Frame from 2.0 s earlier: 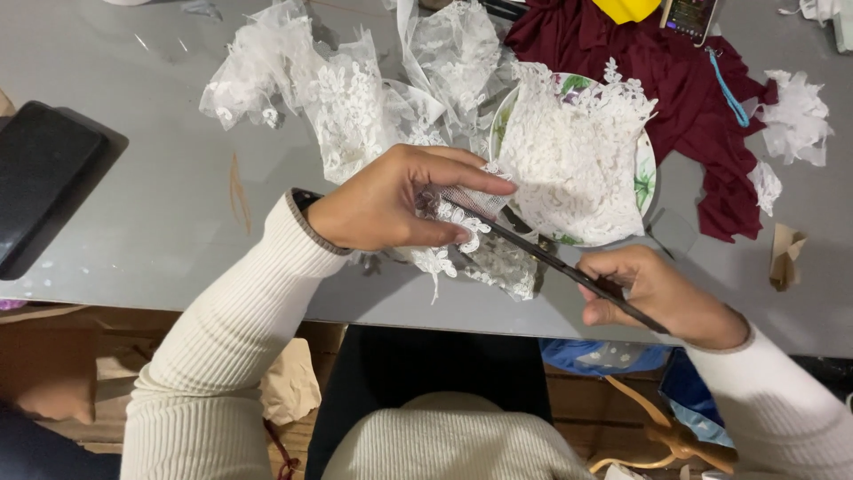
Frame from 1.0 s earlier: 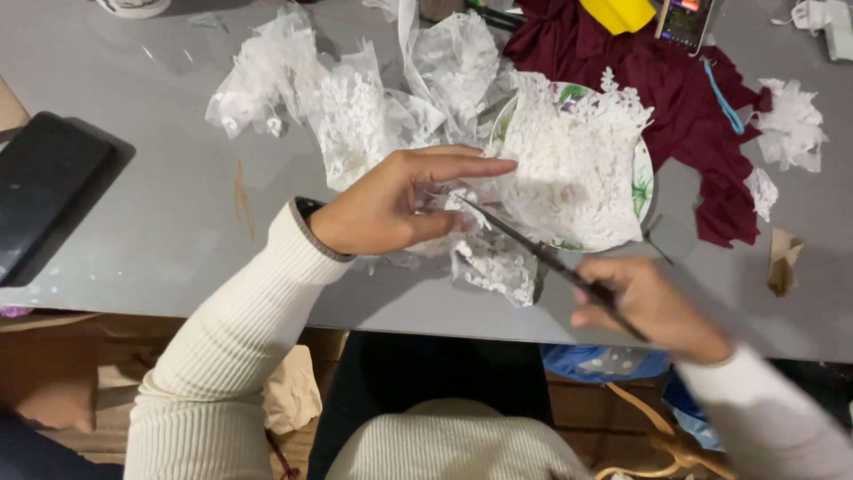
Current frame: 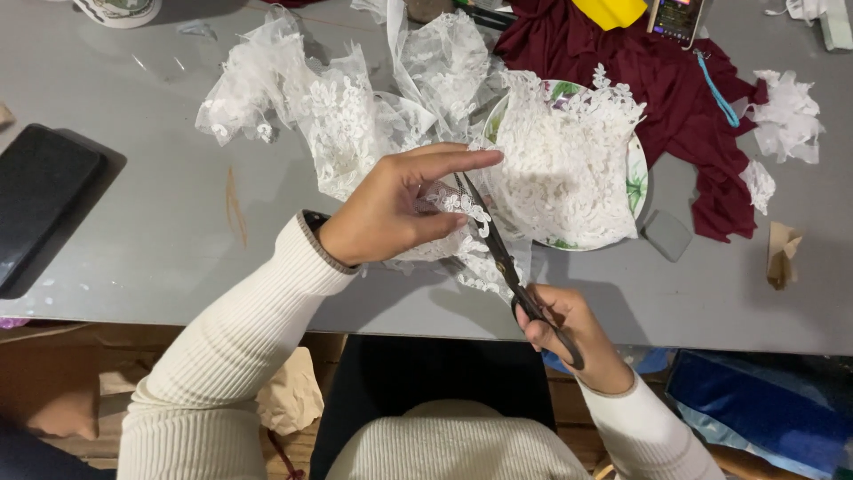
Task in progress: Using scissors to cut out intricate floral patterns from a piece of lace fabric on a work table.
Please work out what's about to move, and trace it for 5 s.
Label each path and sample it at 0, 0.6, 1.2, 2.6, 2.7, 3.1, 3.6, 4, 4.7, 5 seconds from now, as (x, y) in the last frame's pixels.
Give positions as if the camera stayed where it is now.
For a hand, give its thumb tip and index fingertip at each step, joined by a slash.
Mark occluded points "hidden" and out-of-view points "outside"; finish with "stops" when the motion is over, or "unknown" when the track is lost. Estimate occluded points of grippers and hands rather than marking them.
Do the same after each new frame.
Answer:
black metal scissors: (505, 265) (506, 268) (547, 284) (548, 288) (550, 287) (550, 288) (549, 286) (535, 256) (517, 250) (498, 253)
white floral lace on tulle: (440, 213) (440, 215) (430, 242) (431, 252) (430, 252) (429, 253) (432, 254) (438, 232) stops
left hand: (467, 220)/(498, 154) (470, 222)/(500, 156) (463, 269)/(510, 207) (458, 277)/(515, 216) (455, 274)/(514, 218) (453, 278)/(514, 221) (460, 275)/(516, 216) (467, 210)/(478, 138) (467, 197)/(441, 102) (468, 188)/(430, 105)
right hand: (530, 330)/(533, 334) (525, 332)/(536, 346) (576, 342)/(601, 341) (576, 342)/(596, 331) (573, 341)/(604, 328) (582, 345)/(602, 330) (578, 343)/(607, 331) (540, 330)/(582, 324) (500, 316)/(552, 315) (485, 314)/(511, 321)

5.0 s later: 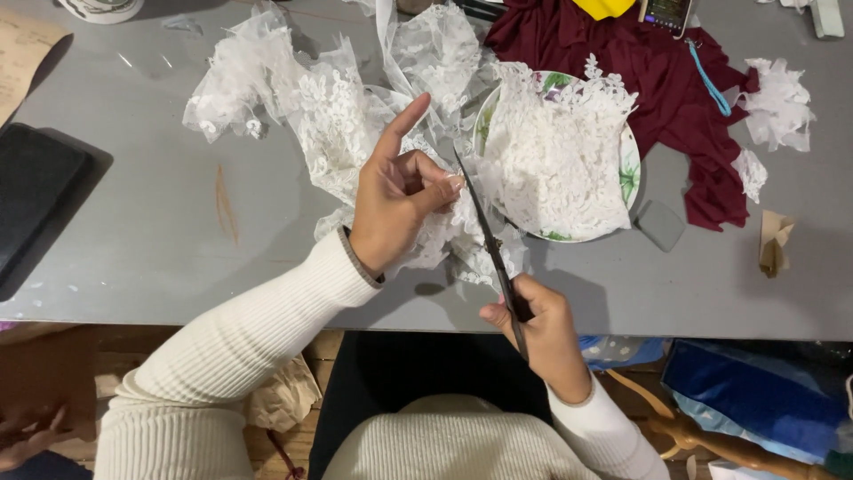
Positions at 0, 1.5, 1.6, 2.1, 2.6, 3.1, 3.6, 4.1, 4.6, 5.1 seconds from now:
black metal scissors: (493, 247) (488, 249) (489, 251) (487, 251) (501, 256) (513, 245) (500, 249) (506, 255) (517, 259) (528, 262)
left hand: (461, 181)/(422, 97) (462, 179)/(418, 98) (467, 184)/(424, 100) (465, 187)/(426, 106) (470, 190)/(443, 109) (475, 206)/(455, 200) (473, 187)/(473, 184) (470, 189)/(471, 190) (470, 207)/(472, 203) (466, 215)/(465, 217)
right hand: (481, 308)/(507, 315) (483, 315)/(495, 319) (484, 315)/(499, 322) (482, 314)/(495, 322) (499, 321)/(515, 328) (511, 301)/(522, 319) (495, 306)/(507, 321) (504, 318)/(513, 315) (518, 320)/(537, 318) (539, 329)/(554, 309)

